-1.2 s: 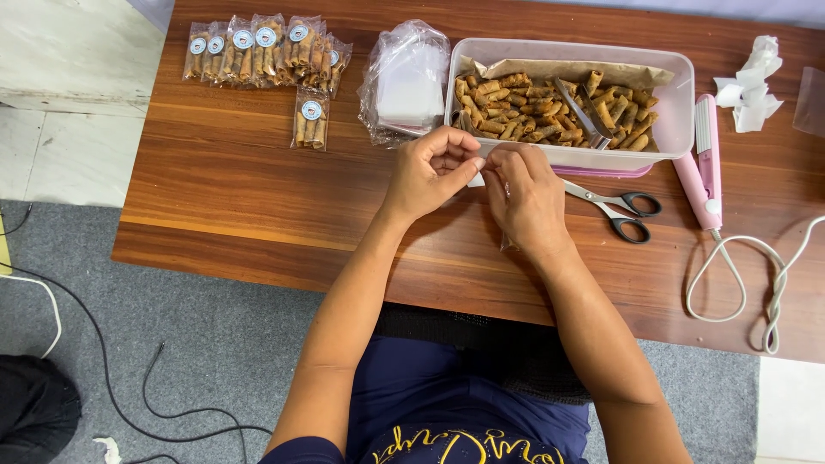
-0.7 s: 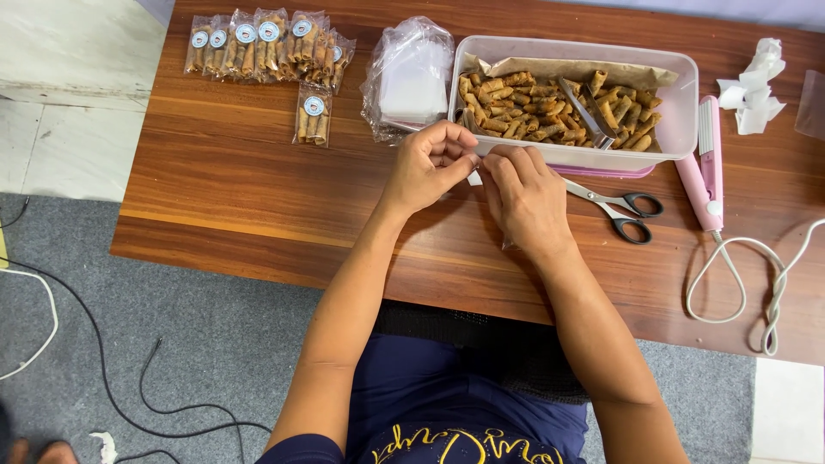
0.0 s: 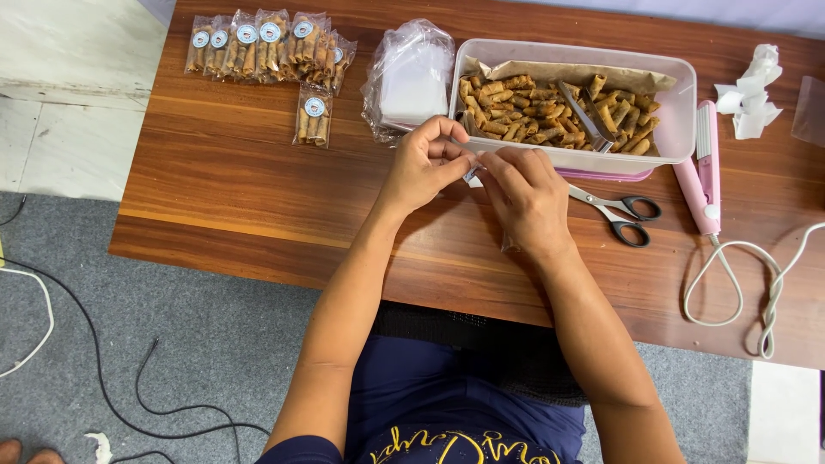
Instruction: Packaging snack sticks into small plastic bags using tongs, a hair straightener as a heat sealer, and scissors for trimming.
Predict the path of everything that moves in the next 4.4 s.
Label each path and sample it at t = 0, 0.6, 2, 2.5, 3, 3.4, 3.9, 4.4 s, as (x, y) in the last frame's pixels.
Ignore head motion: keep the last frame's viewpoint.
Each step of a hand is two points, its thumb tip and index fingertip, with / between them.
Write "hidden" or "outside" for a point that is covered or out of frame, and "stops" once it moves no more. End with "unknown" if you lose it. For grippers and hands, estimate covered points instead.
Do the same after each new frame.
small clear bag of snack sticks: (508, 237) (508, 237) (508, 237) (537, 233) (540, 205) (530, 190) stops
round blue label sticker: (472, 170) (509, 192) (526, 181) (547, 190) (561, 179) (533, 181) (524, 184) (523, 181)
white square sticker backing paper: (472, 166) (473, 160) hidden (454, 177) stops
left hand: (471, 161)/(469, 138) (462, 147)/(452, 138) (460, 166)/(460, 163) (519, 216)/(499, 213) (527, 197)/(519, 178) (515, 180)/(517, 168) (512, 185)/(521, 170) (523, 185)/(526, 168)
right hand: (487, 165)/(485, 160) (485, 166)/(487, 165) (536, 183)/(540, 185) (559, 199)/(559, 196) (575, 184)/(572, 181) (543, 184)/(547, 177) (539, 186)/(554, 178) (533, 188)/(550, 183)

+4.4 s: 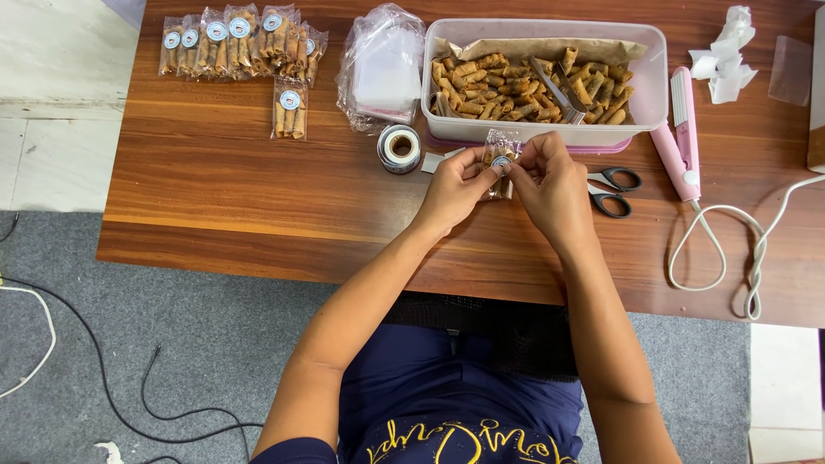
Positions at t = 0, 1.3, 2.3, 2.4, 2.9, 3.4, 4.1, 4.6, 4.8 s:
small clear bag of snack sticks: (500, 166) (508, 172) (505, 171) (506, 172) (515, 169) (514, 169) (506, 166) (479, 165) (451, 172)
round blue label sticker: (500, 162) (508, 168) (504, 169) (504, 168) (508, 165) (509, 164) (508, 161) (493, 157) (471, 164)
left hand: (500, 167)/(503, 149) (504, 169)/(502, 158) (499, 161)/(501, 154) (500, 162)/(502, 155) (511, 169)/(507, 149) (512, 172)/(510, 149) (505, 168)/(504, 145) (485, 169)/(479, 141) (463, 173)/(452, 147)
right hand: (511, 169)/(526, 162) (518, 153)/(509, 177) (516, 154)/(508, 173) (524, 152)/(511, 173) (517, 153)/(508, 162) (520, 150)/(509, 166) (518, 155)/(506, 158) (503, 167)/(513, 151) (479, 178)/(497, 155)

